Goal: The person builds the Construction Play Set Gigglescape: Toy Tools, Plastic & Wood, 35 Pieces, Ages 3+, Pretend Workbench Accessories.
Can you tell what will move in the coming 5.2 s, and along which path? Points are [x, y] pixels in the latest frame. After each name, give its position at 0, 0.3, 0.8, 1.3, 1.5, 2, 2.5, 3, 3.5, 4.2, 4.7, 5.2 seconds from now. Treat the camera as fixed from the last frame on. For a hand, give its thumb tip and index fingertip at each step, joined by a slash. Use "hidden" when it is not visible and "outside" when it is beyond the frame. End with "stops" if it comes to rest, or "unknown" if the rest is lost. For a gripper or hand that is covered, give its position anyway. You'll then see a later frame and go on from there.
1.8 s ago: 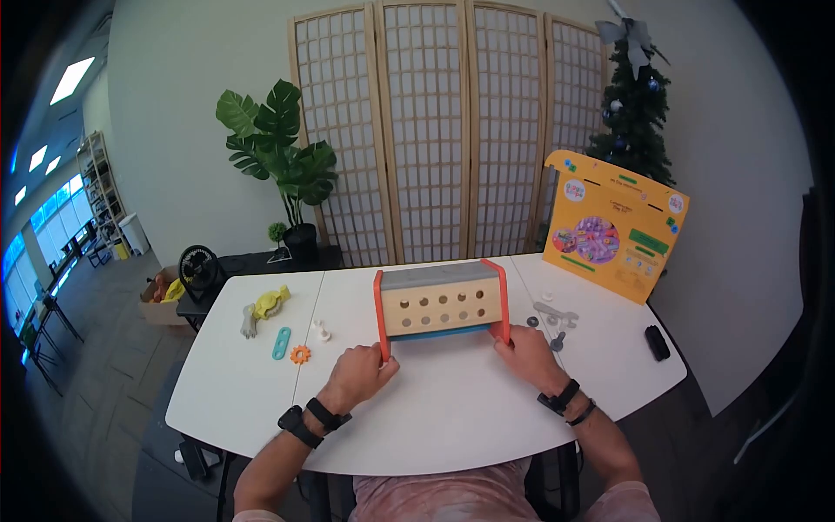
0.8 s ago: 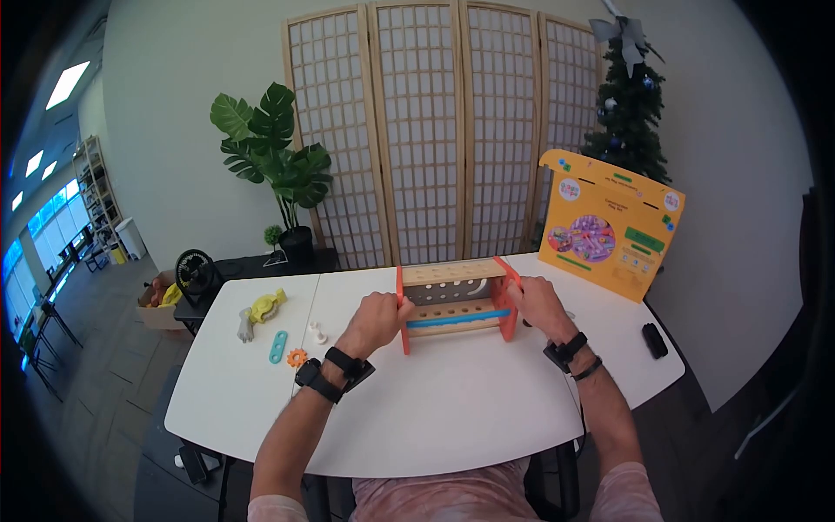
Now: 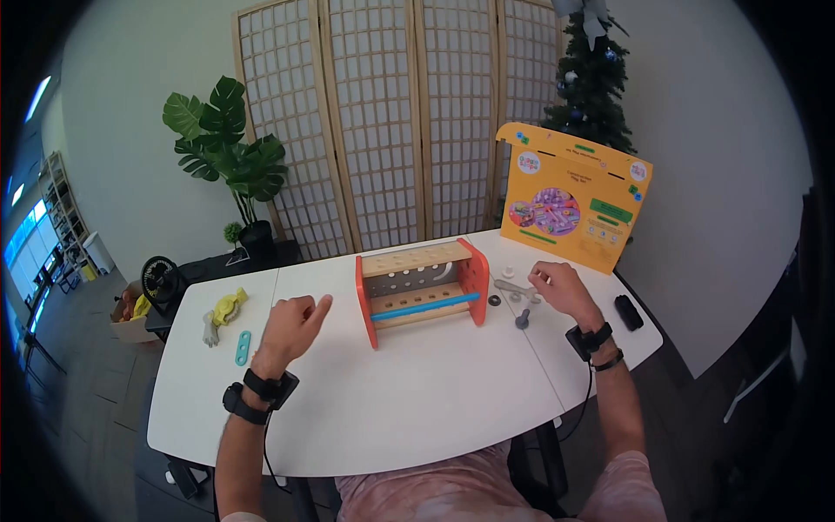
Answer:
gray toy wrench: [517, 288] [521, 291] [520, 292] [553, 293] [551, 292] [559, 286] [413, 330] [357, 370] [373, 369] [369, 385] [401, 354] [400, 380]
white toy nut: [276, 323] [276, 323] [276, 323] [276, 323] [276, 323] [274, 322] [305, 326] [356, 363] [365, 355] [363, 362] [360, 371] [356, 380]
left hand: [329, 296]/[311, 320] [272, 305]/[257, 323] [245, 322]/[233, 333] [251, 340]/[246, 339] [259, 332]/[256, 322] [274, 325]/[273, 315] [306, 323]/[309, 313] [354, 365]/[353, 349] [350, 353]/[354, 333] [363, 350]/[365, 339] [374, 388]/[363, 368] [361, 422]/[355, 407]
right hand: [531, 277]/[534, 277] [543, 294]/[541, 286] [543, 299]/[541, 280] [560, 284]/[562, 261] [560, 283]/[563, 261] [570, 277]/[568, 264] [481, 311]/[477, 298] [406, 368]/[389, 352] [412, 377]/[392, 353] [396, 390]/[379, 379] [427, 366]/[422, 348] [428, 385]/[419, 365]

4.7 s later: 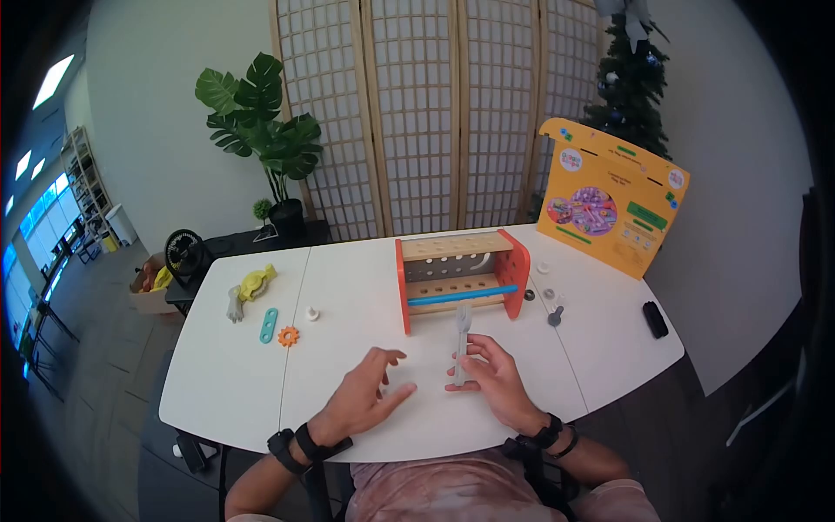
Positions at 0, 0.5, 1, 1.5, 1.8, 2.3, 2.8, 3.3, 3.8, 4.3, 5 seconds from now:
gray toy wrench: [462, 342] [455, 361] [432, 374] [423, 394] [424, 393] [418, 403] [430, 387] [440, 349] [434, 328] [422, 307] [421, 306]
white toy nut: [396, 357] [391, 366] [386, 376] [397, 370] [397, 380] [392, 390] [407, 364] [429, 326] [431, 316] [416, 287] [418, 286]
white toy bolt: [312, 315] [312, 315] [312, 315] [312, 315] [312, 315] [312, 315] [312, 315] [312, 315] [326, 307] [386, 291] [392, 285]
left hand: [408, 375]/[398, 354] [388, 409]/[383, 393] [388, 389]/[390, 364] [400, 380]/[401, 353] [401, 383]/[394, 360] [394, 400]/[390, 385] [407, 383]/[403, 340] [310, 318]/[301, 296] [330, 312]/[324, 298] [381, 297]/[382, 281] [391, 291]/[394, 279]
right hand: [464, 356]/[458, 338] [463, 376]/[454, 355] [452, 390]/[442, 374] [440, 402]/[422, 394] [444, 400]/[425, 391] [441, 409]/[422, 399] [452, 393]/[429, 389] [456, 359]/[442, 352] [443, 328]/[434, 322] [426, 312]/[422, 306] [426, 310]/[422, 307]

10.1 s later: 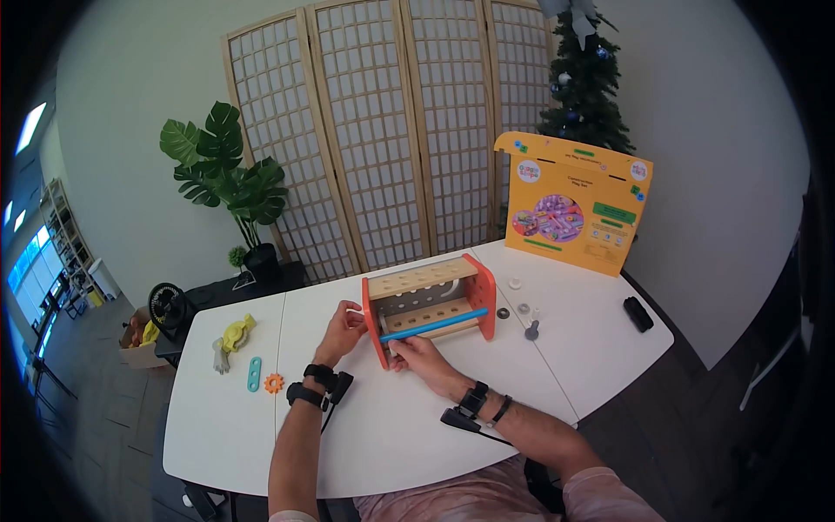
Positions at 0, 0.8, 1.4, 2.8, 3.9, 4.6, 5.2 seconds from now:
wooden toy toolbox with red ends: [428, 308] [428, 308] [409, 313] [400, 319] stops
gray toy wrench: [388, 335] [387, 338] [379, 374] [379, 366] [416, 395] [415, 396] [411, 375]
white toy nut: [382, 322] [381, 323] [353, 336] stops
dark gray toy nut: [502, 313] [502, 313] [502, 313] [502, 315] [446, 359] [429, 385] [409, 346]
left hand: [370, 321]/[361, 307] [367, 322]/[357, 311] [353, 328]/[347, 313] [374, 380]/[384, 384] [400, 403]/[419, 407] [400, 403]/[418, 406] [412, 389]/[422, 375]
right hand: [391, 339]/[385, 344] [392, 343]/[385, 347] [386, 381]/[379, 372] [506, 324]/[503, 324] [460, 364]/[456, 351] [462, 375]/[438, 372] [547, 339]/[550, 326]

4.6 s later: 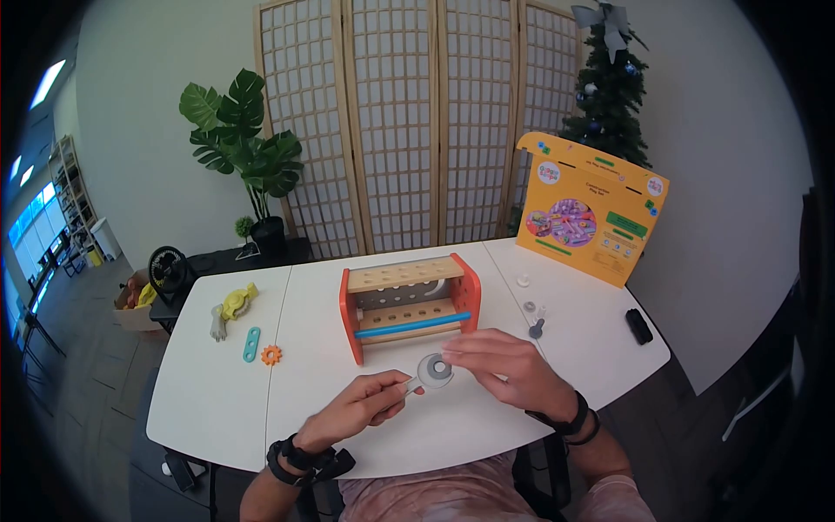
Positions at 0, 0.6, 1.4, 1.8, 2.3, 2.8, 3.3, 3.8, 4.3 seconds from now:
gray toy wrench: [420, 380] [417, 359] [433, 322] [432, 310] [429, 305] stops
dark gray toy nut: [438, 368] [419, 329] [428, 299] [426, 288] [424, 287] [423, 287] hidden hidden hidden
dark gray toy bolt: [536, 329] [536, 329] [526, 310] [500, 252] [422, 247] [417, 258] stops
left hand: [404, 386]/[422, 391] [417, 372]/[428, 360] [437, 327]/[446, 322] [435, 313]/[442, 313] [430, 305]/[436, 305] [428, 304]/[433, 307] [428, 300]/[432, 303] [427, 296]/[436, 299] [427, 295]/[436, 296]
right hand: [472, 362]/[450, 355] [550, 340]/[554, 327] [528, 324]/[529, 310] [512, 262]/[515, 248] [426, 240]/[422, 230] [419, 249]/[413, 241] [419, 257]/[413, 249] [419, 263]/[416, 254] [406, 259]/[420, 253]

